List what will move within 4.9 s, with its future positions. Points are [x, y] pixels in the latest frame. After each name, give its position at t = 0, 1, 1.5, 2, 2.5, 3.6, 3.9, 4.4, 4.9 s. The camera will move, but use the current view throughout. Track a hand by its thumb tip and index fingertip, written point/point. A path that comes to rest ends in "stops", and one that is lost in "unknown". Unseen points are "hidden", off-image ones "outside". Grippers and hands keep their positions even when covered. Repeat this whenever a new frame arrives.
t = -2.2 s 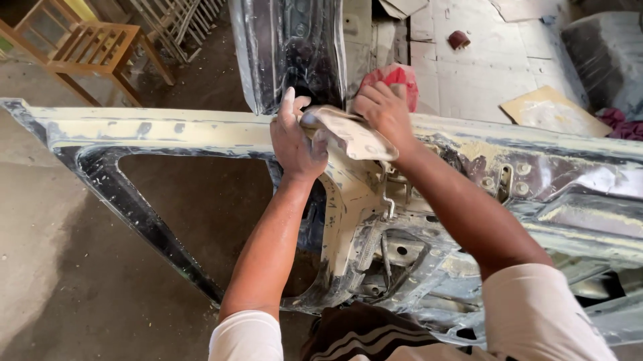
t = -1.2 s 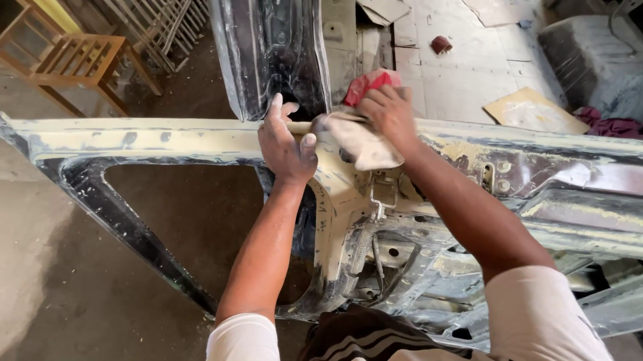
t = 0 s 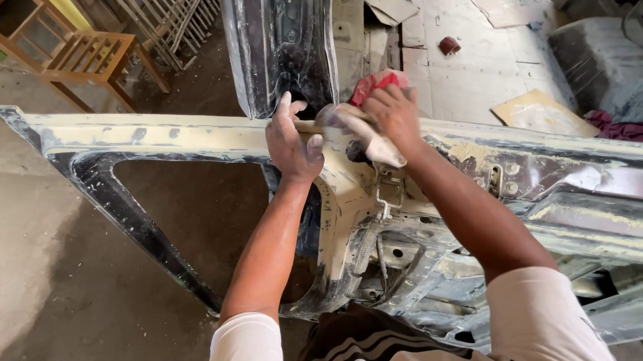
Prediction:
folded sheet of sandpaper: [364, 133] [340, 142] [355, 137] [373, 98] [336, 112] [369, 120] [366, 110] [347, 126] [347, 123]
left hand: [318, 137]/[286, 94] [311, 139]/[282, 93] [312, 141]/[283, 91] [329, 132]/[288, 86] [336, 123]/[326, 119] [343, 117]/[330, 121] [344, 116]/[331, 119] [344, 127]/[332, 128] [340, 121]/[333, 124]
right hand: [352, 126]/[367, 113] [354, 109]/[346, 112] [361, 115]/[362, 115] [365, 116]/[376, 102] [386, 133]/[407, 87] [386, 140]/[403, 101] [367, 157]/[391, 132] [361, 203]/[356, 182] [364, 201]/[355, 178]

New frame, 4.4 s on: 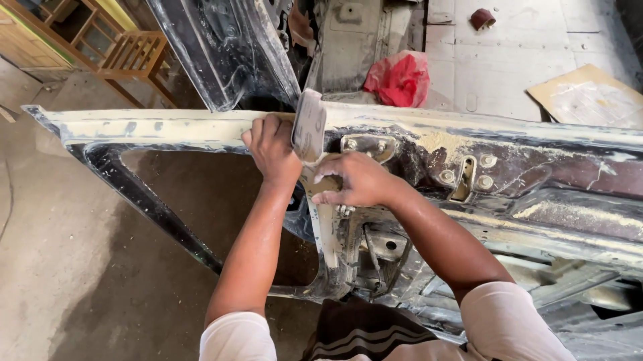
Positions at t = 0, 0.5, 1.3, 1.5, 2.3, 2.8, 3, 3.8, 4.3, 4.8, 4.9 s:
folded sheet of sandpaper: [309, 125] [311, 121] [323, 114] [305, 131] [325, 110] [308, 125] [310, 129] [310, 119] [314, 140] [330, 110] [312, 132]
left hand: [305, 127]/[294, 129] [303, 121]/[298, 123] [312, 118]/[299, 128] [309, 131]/[296, 131] [313, 116]/[303, 120] [310, 127]/[297, 126] [308, 126]/[300, 124] [306, 126]/[298, 122] [304, 133]/[295, 133] [310, 117]/[302, 120] [303, 130]/[295, 131]
right hand: [317, 204]/[319, 182] [317, 203]/[316, 179] [319, 192]/[322, 169] [326, 173]/[337, 125] [322, 179]/[330, 144] [322, 179]/[329, 138] [322, 179]/[330, 139] [318, 180]/[324, 139] [322, 182]/[327, 146] stops

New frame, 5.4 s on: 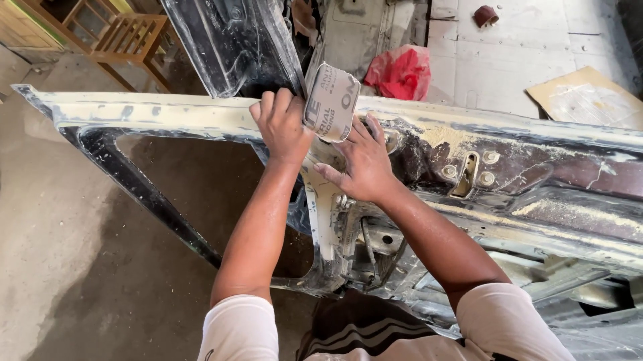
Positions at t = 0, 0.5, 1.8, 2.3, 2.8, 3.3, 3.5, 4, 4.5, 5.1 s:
folded sheet of sandpaper: [332, 102] [311, 115] [322, 65] [312, 100] [320, 122] [321, 116] [305, 104] [306, 100] [325, 113] [321, 110]
left hand: [305, 109]/[301, 106] [301, 118]/[297, 113] [306, 90]/[275, 92] [290, 116]/[265, 88] [294, 124]/[239, 84] [287, 123]/[249, 85] [290, 123]/[253, 90] [288, 119]/[239, 83] [290, 124]/[242, 84] [289, 117]/[243, 80]
right hand: [318, 171]/[327, 137] [318, 168]/[326, 131] [316, 108]/[314, 71] [311, 103]/[315, 98] [314, 106]/[321, 96] [307, 113]/[323, 103] [301, 108]/[323, 102] [294, 113]/[321, 105] [305, 120]/[329, 106] [304, 118]/[325, 104]

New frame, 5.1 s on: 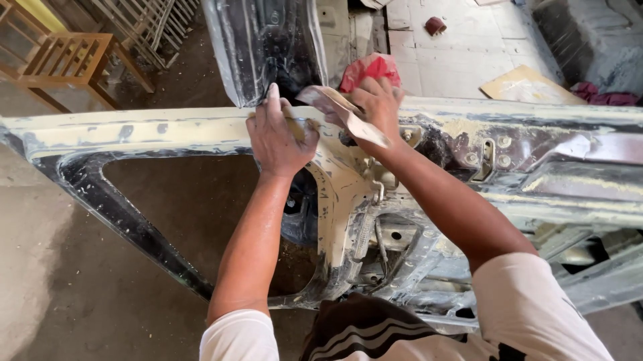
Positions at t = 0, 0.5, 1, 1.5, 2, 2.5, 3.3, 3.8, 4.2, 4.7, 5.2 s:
folded sheet of sandpaper: [344, 113] [320, 96] [347, 110] [341, 103] [340, 107] [336, 107] [321, 118] [342, 112] [331, 116] [333, 130] [305, 132]
left hand: [312, 121]/[271, 84] [313, 127]/[279, 88] [312, 126]/[277, 87] [308, 123]/[273, 85] [304, 121]/[272, 87] [305, 122]/[274, 86] [309, 121]/[275, 91] [305, 120]/[273, 90] [302, 122]/[273, 89] [298, 121]/[270, 92] [307, 121]/[268, 91]
right hand: [326, 122]/[347, 108] [318, 116]/[342, 103] [328, 122]/[347, 105] [329, 119]/[349, 105] [323, 117]/[341, 98] [322, 123]/[345, 108] [321, 116]/[340, 109] [321, 123]/[344, 106] [323, 117]/[340, 108] [343, 114]/[342, 111] [342, 101]/[336, 104]

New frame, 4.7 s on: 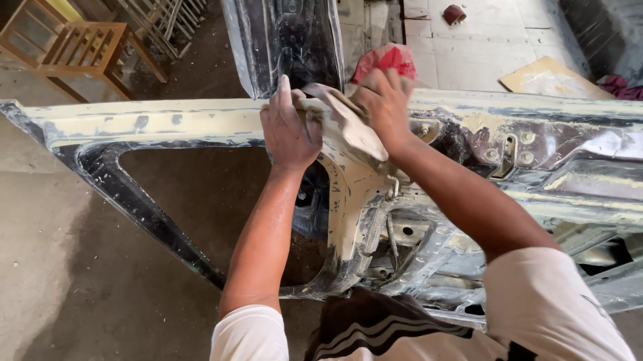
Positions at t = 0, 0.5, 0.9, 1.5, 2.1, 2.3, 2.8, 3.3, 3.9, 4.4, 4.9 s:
folded sheet of sandpaper: [347, 120] [318, 122] [441, 54] [328, 166] [282, 132] [317, 110] [375, 92] [342, 96] [357, 105] [375, 87] [357, 123]
left hand: [311, 111]/[283, 81] [320, 111]/[281, 80] [312, 116]/[284, 76] [319, 153]/[318, 153] [295, 127]/[294, 112] [312, 113]/[314, 101] [346, 101]/[340, 95] [337, 103]/[327, 98] [338, 117]/[334, 109] [339, 97]/[338, 97] [336, 111]/[335, 107]
right hand: [357, 103]/[356, 101] [356, 90]/[350, 93] [397, 81]/[407, 56] [352, 135]/[373, 82] [368, 111]/[385, 75] [363, 123]/[383, 77] [367, 109]/[386, 86] [369, 116]/[394, 80] [361, 160]/[354, 138] [362, 163]/[360, 155] [361, 170]/[362, 152]

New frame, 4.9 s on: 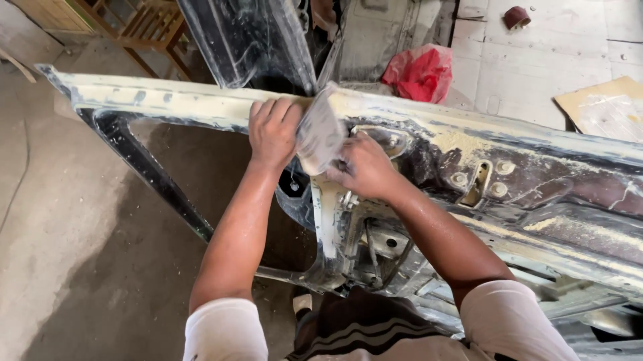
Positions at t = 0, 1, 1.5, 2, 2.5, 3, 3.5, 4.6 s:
folded sheet of sandpaper: [320, 130] [333, 133] [324, 126] [334, 121] [304, 130] [334, 99] [306, 121] [334, 115]
left hand: [300, 116]/[298, 112] [296, 113]/[299, 112] [302, 111]/[301, 107] [310, 104]/[303, 108] [301, 121]/[291, 118] [316, 103]/[302, 102] [307, 120]/[299, 114] [308, 110]/[308, 103]
right hand: [328, 177]/[335, 159] [341, 134]/[352, 106] [340, 132]/[353, 82] [340, 130]/[352, 81] [331, 127]/[354, 83] [326, 128]/[352, 85] [321, 129]/[357, 84] [337, 130]/[353, 82]

